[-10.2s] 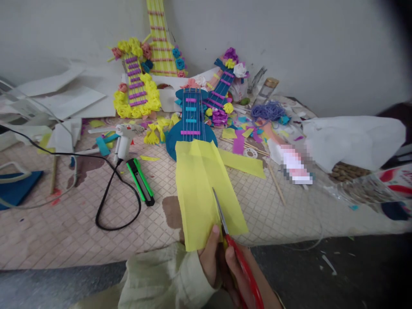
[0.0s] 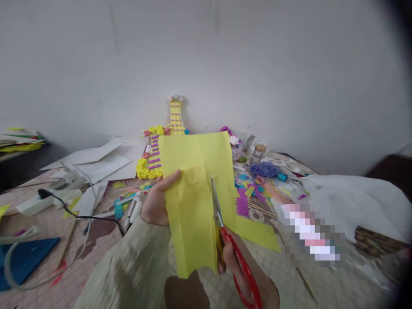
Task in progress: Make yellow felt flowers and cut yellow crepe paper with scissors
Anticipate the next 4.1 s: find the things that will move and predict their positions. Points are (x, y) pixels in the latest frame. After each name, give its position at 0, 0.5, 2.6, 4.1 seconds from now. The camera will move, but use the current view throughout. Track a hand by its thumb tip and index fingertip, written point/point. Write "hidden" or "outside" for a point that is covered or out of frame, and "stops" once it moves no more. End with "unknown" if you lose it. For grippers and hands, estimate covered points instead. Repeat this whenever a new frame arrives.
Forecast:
yellow crepe paper sheet: (198, 196) (199, 194) (207, 196) (208, 198)
left hand: (183, 175)/(196, 176) (185, 176)/(197, 179) (192, 179)/(204, 181) (195, 181)/(208, 185)
right hand: (222, 240)/(207, 241) (221, 234)/(209, 242) (222, 221)/(198, 226) (233, 243)/(209, 240)

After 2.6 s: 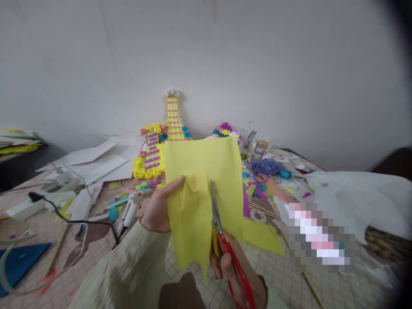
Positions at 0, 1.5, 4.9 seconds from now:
yellow crepe paper sheet: (202, 199) (203, 202) (211, 220)
red-handled scissors: (220, 235) (223, 234) (234, 226)
left hand: (185, 181)/(199, 183) (189, 183)/(202, 187) (203, 195)/(214, 197)
right hand: (218, 229)/(192, 233) (230, 256)/(204, 249) (218, 235)/(213, 224)

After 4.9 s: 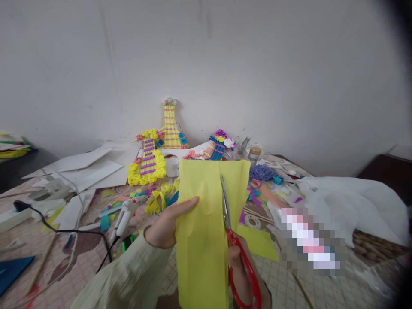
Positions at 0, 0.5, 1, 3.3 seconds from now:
yellow crepe paper sheet: (206, 226) (204, 227) (199, 225) (194, 229)

